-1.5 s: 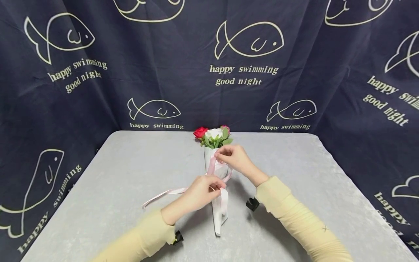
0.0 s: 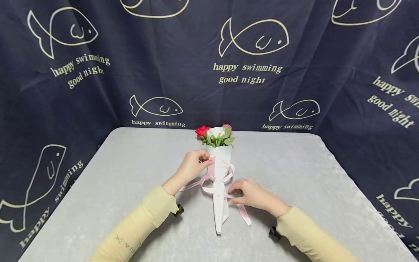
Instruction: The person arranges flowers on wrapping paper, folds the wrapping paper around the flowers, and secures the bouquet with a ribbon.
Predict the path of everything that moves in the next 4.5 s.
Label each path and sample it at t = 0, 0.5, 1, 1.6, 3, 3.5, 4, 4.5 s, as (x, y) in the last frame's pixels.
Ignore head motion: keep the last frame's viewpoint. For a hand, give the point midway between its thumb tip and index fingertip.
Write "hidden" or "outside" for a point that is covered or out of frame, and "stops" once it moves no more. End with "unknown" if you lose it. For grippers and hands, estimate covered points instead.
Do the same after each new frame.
right hand: (233, 198) (263, 191) (291, 183) (295, 176) (221, 180) (225, 176) stops

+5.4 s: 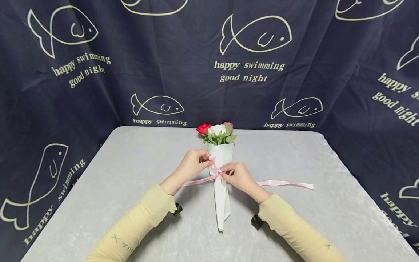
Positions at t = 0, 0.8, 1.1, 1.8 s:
right hand: (224, 173) (233, 169) (233, 172) unknown

